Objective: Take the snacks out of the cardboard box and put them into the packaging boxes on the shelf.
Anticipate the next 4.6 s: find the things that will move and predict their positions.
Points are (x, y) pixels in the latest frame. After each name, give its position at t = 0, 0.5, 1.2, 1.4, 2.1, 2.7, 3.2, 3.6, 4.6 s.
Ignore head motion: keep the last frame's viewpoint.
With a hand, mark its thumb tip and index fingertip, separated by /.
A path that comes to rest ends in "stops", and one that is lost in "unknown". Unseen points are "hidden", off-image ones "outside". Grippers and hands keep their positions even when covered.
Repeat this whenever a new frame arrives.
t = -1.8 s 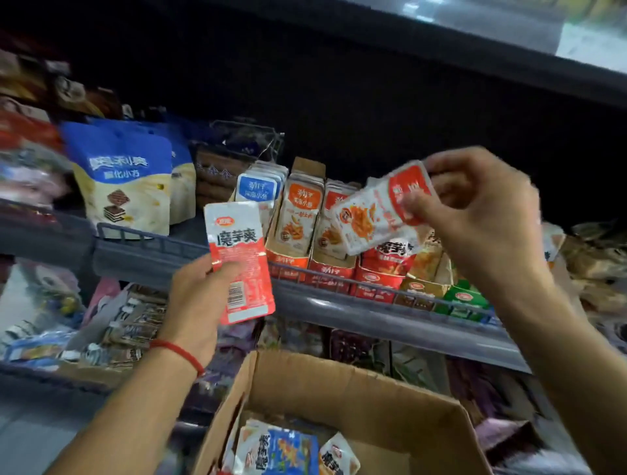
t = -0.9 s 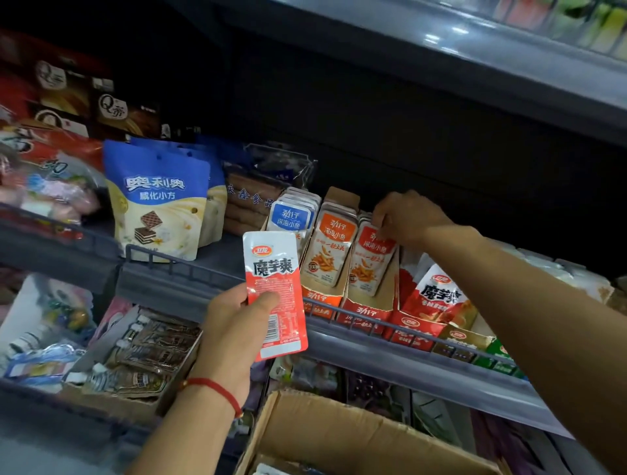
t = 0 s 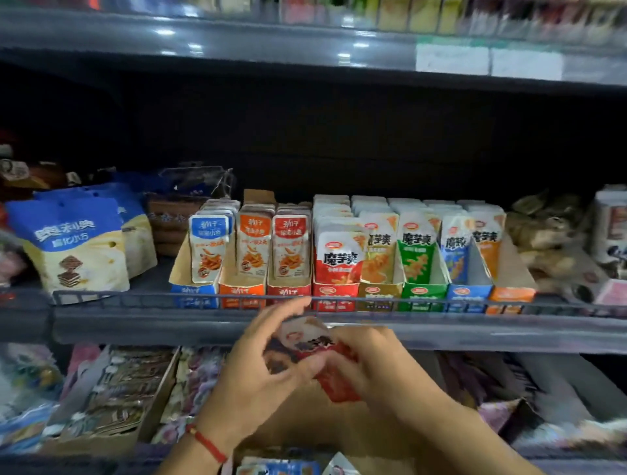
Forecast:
red konjac snack packet: (321, 356) (327, 263) (337, 256) (346, 259) (325, 269) (337, 272) (346, 265) (338, 269) (336, 258)
left hand: (327, 355)/(312, 313) (324, 262)/(316, 250) (331, 247)/(326, 243) (345, 245)/(340, 243) (331, 274)/(339, 264) (334, 278)/(349, 271) (357, 255)/(364, 250) (350, 269)/(347, 264) (296, 422)/(301, 393)
right hand: (319, 349)/(321, 352) (364, 280)/(365, 271) (380, 289)/(378, 271) (376, 295)/(375, 274) (364, 296)/(366, 271) (371, 293)/(361, 276) (370, 295)/(360, 274) (371, 294)/(359, 271) (350, 385)/(341, 385)

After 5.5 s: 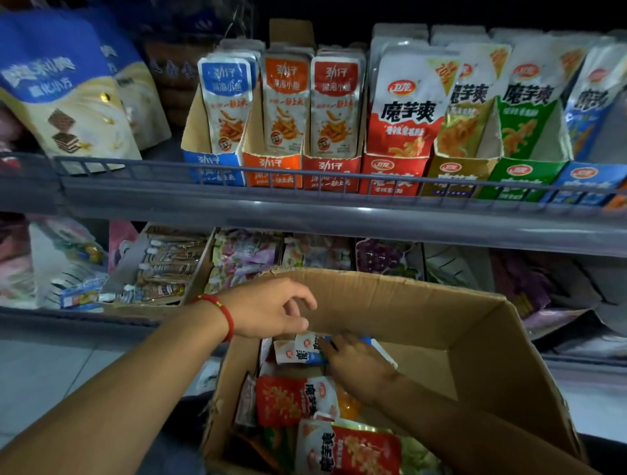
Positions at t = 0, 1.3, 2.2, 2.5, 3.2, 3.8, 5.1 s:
blue konjac snack packets: (306, 349) (428, 330) (458, 314) (598, 206) outside (595, 111) (595, 111)
blue and white fish snack packet: hidden (366, 337) (394, 274) (350, 235) (329, 224) (322, 209) (235, 119)
left hand: (312, 320)/(321, 304) (409, 303)/(417, 295) (420, 336)/(412, 293) (389, 253)/(374, 227) (355, 242)/(344, 214) (342, 230)/(328, 192) (218, 185)/(200, 131)
right hand: (336, 361)/(327, 340) (452, 310)/(476, 263) (485, 297)/(496, 272) outside outside (597, 63)/outside (224, 79)/(225, 61)

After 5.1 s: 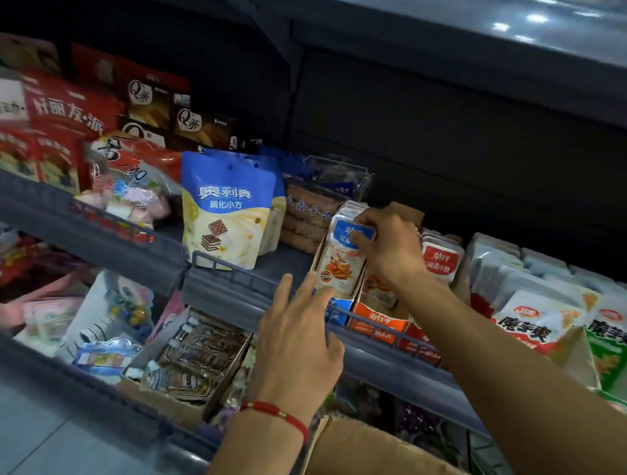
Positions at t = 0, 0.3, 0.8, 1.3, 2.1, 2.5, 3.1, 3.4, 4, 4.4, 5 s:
red konjac snack packet: outside outside outside outside outside outside outside outside outside (610, 398) (564, 354)
red konjac snack packet: hidden hidden outside outside outside outside outside outside outside outside (599, 369)
left hand: (335, 325)/(334, 273) (334, 326)/(336, 273) outside outside outside outside (404, 449)/(400, 448) outside outside (499, 399)/(491, 351) (498, 351)/(498, 327)
right hand: (353, 231)/(356, 218) (365, 239)/(363, 220) outside outside outside outside outside outside outside/(523, 471) outside (613, 384)/(617, 358)

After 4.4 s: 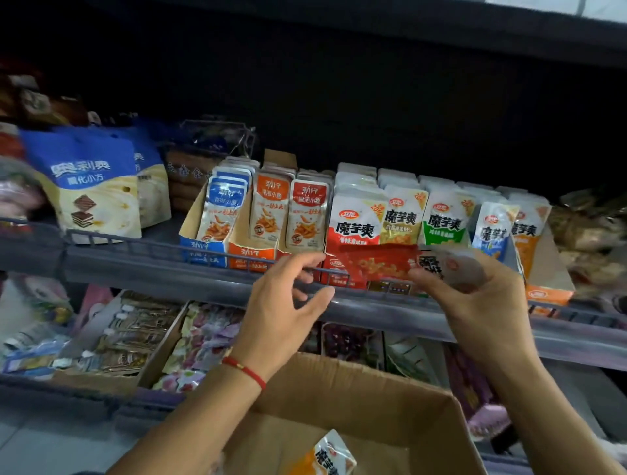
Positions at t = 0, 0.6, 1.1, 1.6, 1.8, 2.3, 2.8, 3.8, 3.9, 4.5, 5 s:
red konjac snack packet: (402, 264) (391, 243) (385, 228) (363, 222) (360, 224) (352, 233) (357, 233) stops
red konjac snack packet: (400, 266) (392, 244) (386, 227) (362, 221) (359, 222) (352, 230) (356, 229) hidden hidden hidden hidden
orange konjac snack packet: outside outside outside outside outside outside outside outside outside (334, 432) (399, 418)
olive-gold konjac snack packet: hidden hidden hidden hidden hidden hidden hidden hidden outside (311, 427) (334, 398)
orange konjac snack packet: (322, 457) (322, 457) (322, 457) (322, 457) (322, 457) (322, 457) (322, 457) (322, 457) outside outside (353, 473)
left hand: (331, 289)/(325, 253) (336, 253)/(335, 234) (327, 253)/(326, 242) (334, 284)/(320, 260) (337, 268)/(323, 256) (335, 261)/(321, 247) (339, 253)/(327, 225) (261, 472)/(282, 445) (264, 469)/(284, 442) (326, 436)/(293, 380) (330, 421)/(327, 390)
right hand: (410, 273)/(421, 255) (404, 253)/(403, 232) (389, 237)/(398, 208) (369, 215)/(374, 193) (369, 221)/(370, 200) (349, 241)/(353, 213) (365, 221)/(375, 218) outside outside (338, 436)/(339, 436) (377, 416)/(373, 404)

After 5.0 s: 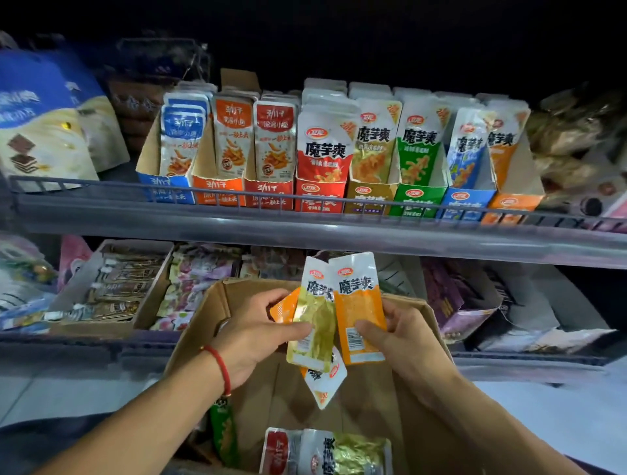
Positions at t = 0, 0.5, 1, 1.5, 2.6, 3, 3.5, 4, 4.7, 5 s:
orange konjac snack packet: (358, 308) (383, 295) (417, 312) (564, 116) (511, 152) stops
olive-gold konjac snack packet: (315, 314) (343, 307) (373, 308) (346, 241) (350, 247) (355, 244) (354, 228) (401, 103) (374, 144) (374, 144)
orange konjac snack packet: (312, 353) (348, 343) (378, 340) (342, 265) (342, 260) (339, 265) (331, 270) (306, 237) (331, 232) (374, 228)
left hand: (312, 333)/(308, 309) (341, 320)/(336, 298) (368, 316)/(370, 296) (335, 251)/(338, 227) (342, 255)/(341, 231) (335, 251)/(338, 230) (327, 242)/(330, 239) (289, 206)/(296, 204) (297, 223)/(300, 214) (345, 247)/(337, 232)
right hand: (356, 325)/(351, 317) (376, 306)/(394, 305) (407, 308)/(439, 278) (603, 107)/(596, 120) (537, 149)/(535, 157) (391, 208)/(383, 155) (397, 188)/(384, 182) (433, 72)/(440, 68) (400, 114)/(404, 89) (435, 217)/(431, 205)

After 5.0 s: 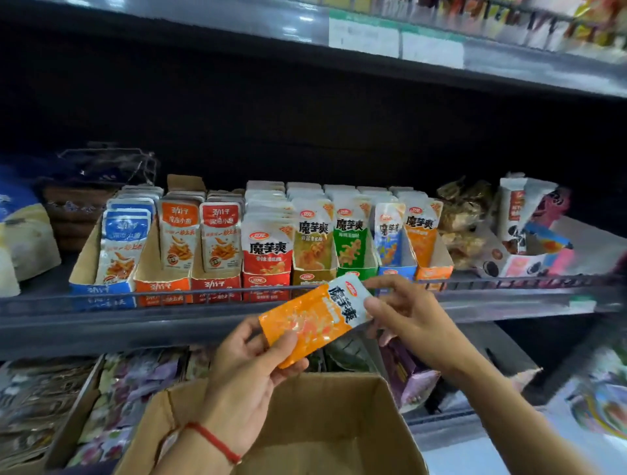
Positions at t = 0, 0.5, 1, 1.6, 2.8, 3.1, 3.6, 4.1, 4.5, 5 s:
orange konjac snack packet: (316, 319) (416, 313) (437, 204) (422, 231) (417, 228) stops
olive-gold konjac snack packets: outside outside outside outside outside outside outside (283, 464) (266, 454) (277, 435)
red and white fish snack packet: hidden hidden hidden hidden outside outside outside (266, 388) (250, 377) (240, 383)
left hand: (293, 338)/(285, 323) (431, 277)/(427, 254) (434, 173)/(442, 169) (419, 202)/(424, 200) (292, 395)/(309, 366) outside outside/(245, 458) (264, 445)/(238, 403) (265, 438)/(261, 401) (262, 407)/(258, 393)
right hand: (368, 300)/(365, 288) (436, 282)/(438, 263) (500, 284)/(501, 271) (492, 286)/(494, 270) (364, 340)/(357, 340) outside outside (288, 423)/(282, 418) (287, 403)/(291, 380) (297, 387)/(299, 378)

